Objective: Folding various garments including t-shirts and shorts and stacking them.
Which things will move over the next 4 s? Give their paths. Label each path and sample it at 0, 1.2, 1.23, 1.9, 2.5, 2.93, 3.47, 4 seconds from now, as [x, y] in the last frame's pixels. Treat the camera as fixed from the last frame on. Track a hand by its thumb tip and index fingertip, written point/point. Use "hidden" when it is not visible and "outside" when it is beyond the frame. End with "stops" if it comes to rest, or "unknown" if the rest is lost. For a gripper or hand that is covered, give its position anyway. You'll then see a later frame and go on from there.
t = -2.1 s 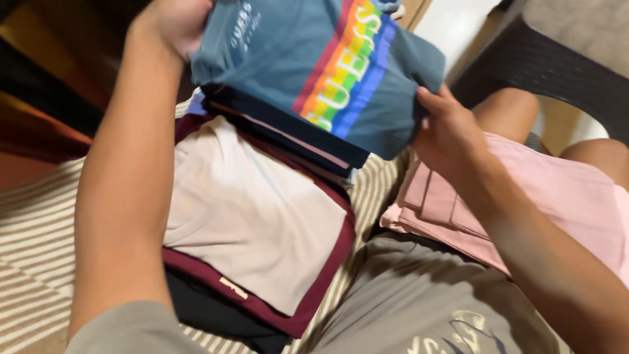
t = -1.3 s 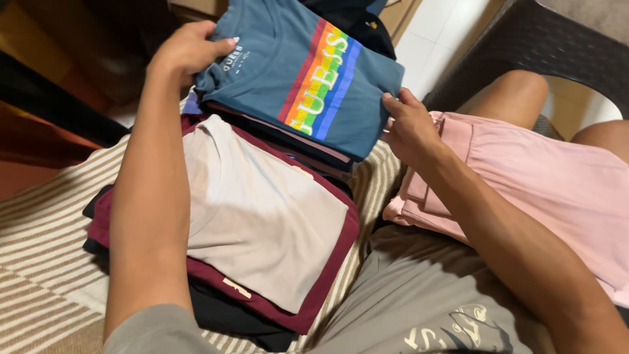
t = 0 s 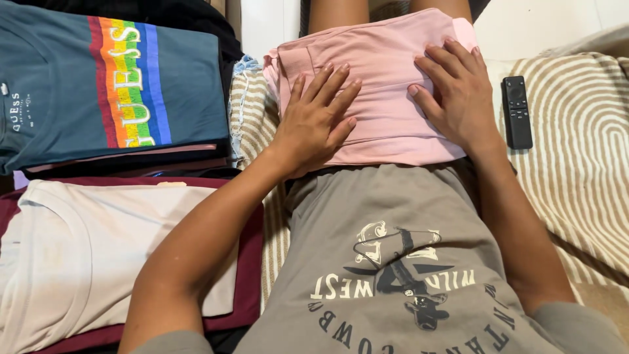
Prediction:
left hand: [353, 122]/[357, 82] [351, 121]/[355, 79] [351, 121]/[355, 80] [351, 118]/[355, 79] [345, 118]/[353, 76] [333, 111]/[334, 62] [346, 121]/[325, 59] [346, 109]/[344, 70]
right hand: [412, 90]/[420, 63] [421, 88]/[423, 64] [420, 88]/[423, 65] [421, 86]/[423, 64] [419, 86]/[421, 64] [416, 86]/[419, 62] [360, 112]/[374, 58] [376, 100]/[390, 58]

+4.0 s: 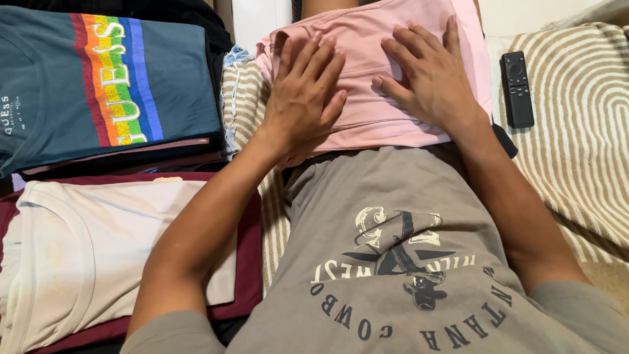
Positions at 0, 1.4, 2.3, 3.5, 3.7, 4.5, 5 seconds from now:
left hand: [345, 94]/[342, 54] [349, 107]/[352, 59] [350, 107]/[351, 60] [350, 106]/[351, 60] [350, 106]/[351, 60] [350, 107]/[352, 60] [364, 110]/[358, 97]
right hand: [375, 84]/[389, 40] [396, 87]/[413, 48] [407, 79]/[415, 50] [409, 77]/[415, 51] [408, 77]/[414, 50] [393, 58]/[401, 18] [324, 47]/[308, 42]

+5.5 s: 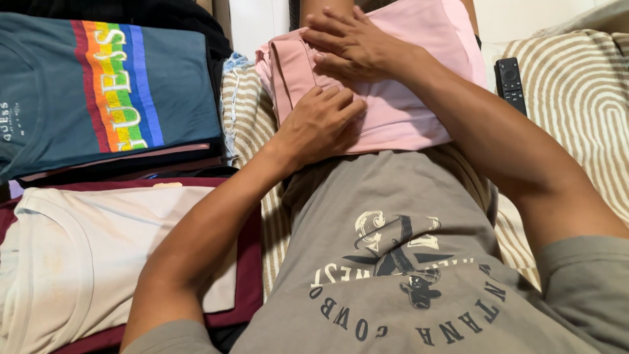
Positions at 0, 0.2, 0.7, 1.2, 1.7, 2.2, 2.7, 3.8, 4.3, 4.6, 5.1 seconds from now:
left hand: [357, 124]/[355, 110] [374, 132]/[378, 111] [367, 124]/[364, 111] [368, 99]/[342, 34] [418, 54]/[416, 17] [342, 78]/[337, 42] [335, 77]/[332, 42] [333, 78]/[330, 44] [334, 80]/[329, 48] [332, 78]/[326, 43] [350, 96]/[340, 50]
right hand: [322, 66]/[307, 34] [341, 71]/[321, 36] [361, 87]/[354, 36] [399, 91]/[416, 32] [420, 84]/[438, 38] outside/[429, 4] outside/[409, 2] [421, 47]/[432, 42] [463, 39]/[459, 37] [453, 53]/[472, 26] [402, 87]/[410, 43]

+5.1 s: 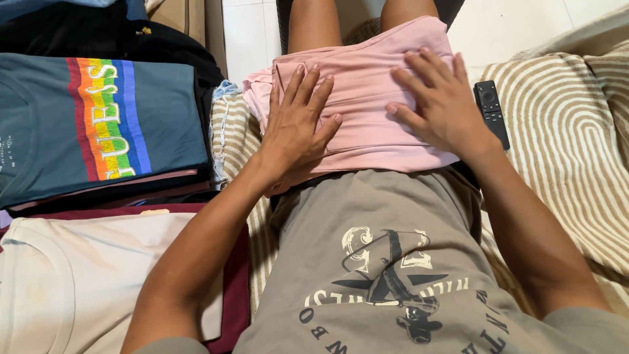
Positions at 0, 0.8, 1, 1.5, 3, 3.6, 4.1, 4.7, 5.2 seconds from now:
left hand: [339, 120]/[329, 77] [342, 114]/[328, 72] [342, 113]/[329, 73] [338, 109]/[329, 73] stops
right hand: [389, 110]/[395, 69] [393, 96]/[408, 58] [387, 91]/[403, 58] [394, 90]/[405, 62] [401, 90]/[409, 64] stops

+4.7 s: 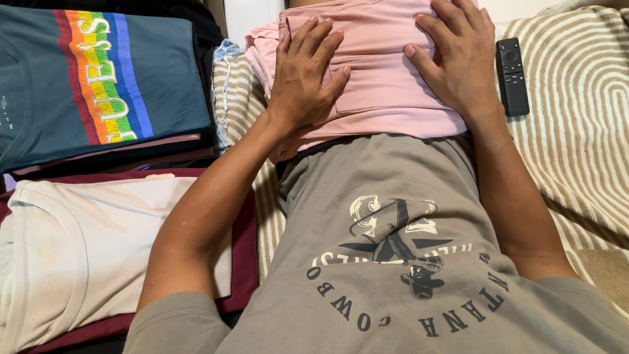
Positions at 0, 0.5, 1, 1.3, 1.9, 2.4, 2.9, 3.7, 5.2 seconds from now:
pink shorts: [378, 66] [378, 66] [378, 66] [378, 66] [378, 66] [378, 66] [378, 66] [378, 66] [394, 60]
left hand: [345, 71]/[337, 35] [345, 73]/[338, 35] [346, 73]/[338, 35] [345, 72]/[338, 35] [346, 72]/[338, 34] [345, 72]/[338, 35] [346, 72]/[337, 34] [345, 71]/[337, 34] [403, 40]/[397, 13]
right hand: [414, 55]/[423, 26] [415, 55]/[424, 26] [415, 55]/[424, 26] [415, 54]/[424, 25] [415, 54]/[424, 26] [416, 54]/[424, 25] [415, 54]/[423, 27] [415, 53]/[424, 26] [457, 37]/[472, 19]

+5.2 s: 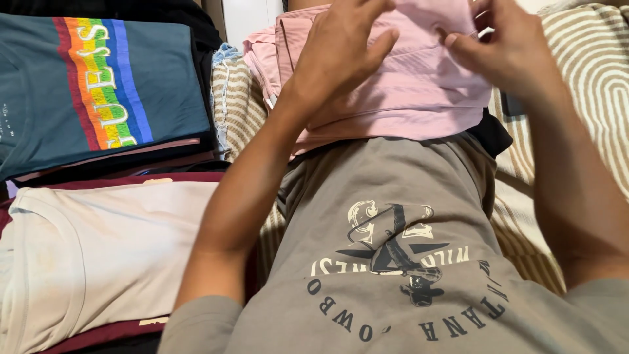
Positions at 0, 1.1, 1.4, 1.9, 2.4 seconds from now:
pink shorts: [385, 61] [420, 35] [424, 55] [429, 79] [367, 72]
left hand: [395, 39]/[388, 12] [417, 103]/[413, 59] [297, 28]/[346, 15] [355, 50]/[357, 51] [275, 59]/[282, 38]
right hand: [449, 35]/[464, 16] outside [539, 10]/outside [510, 64]/[484, 74] [465, 41]/[447, 34]

